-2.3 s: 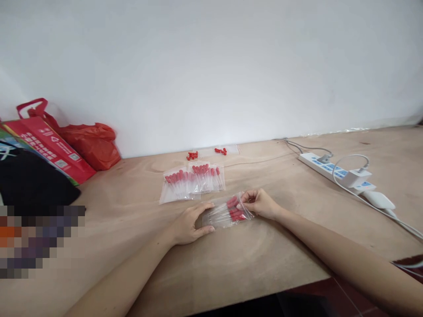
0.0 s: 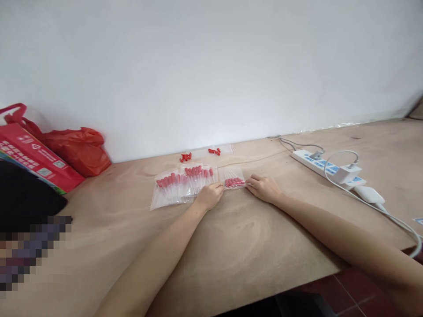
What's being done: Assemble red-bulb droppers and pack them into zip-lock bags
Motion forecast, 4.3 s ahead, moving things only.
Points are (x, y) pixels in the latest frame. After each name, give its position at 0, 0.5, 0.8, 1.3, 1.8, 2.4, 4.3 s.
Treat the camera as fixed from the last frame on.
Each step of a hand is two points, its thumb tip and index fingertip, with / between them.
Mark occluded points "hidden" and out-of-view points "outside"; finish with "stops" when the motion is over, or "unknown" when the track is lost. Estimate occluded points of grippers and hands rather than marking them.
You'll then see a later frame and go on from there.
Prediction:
zip-lock bag of red-bulb droppers: (233, 180) (231, 179) (231, 179) (230, 177) (231, 177) (232, 177) (246, 173)
left hand: (224, 189)/(225, 192) (223, 189)/(223, 191) (223, 189)/(222, 191) (234, 187)/(236, 186) (234, 188)/(236, 188) (230, 186)/(230, 187) unknown
right hand: (247, 185)/(246, 185) (246, 186)/(245, 189) (245, 187)/(244, 188) (239, 187)/(240, 189) (238, 188)/(238, 188) (243, 186)/(241, 186) (248, 188)/(245, 185)

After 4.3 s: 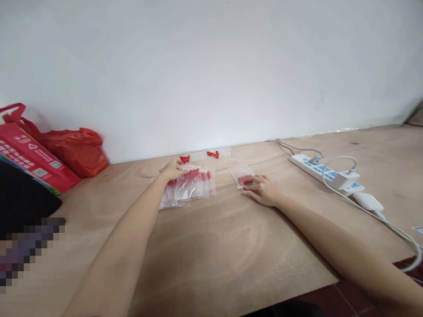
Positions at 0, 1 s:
right hand: (246, 193)/(242, 190) (230, 177)/(227, 175)

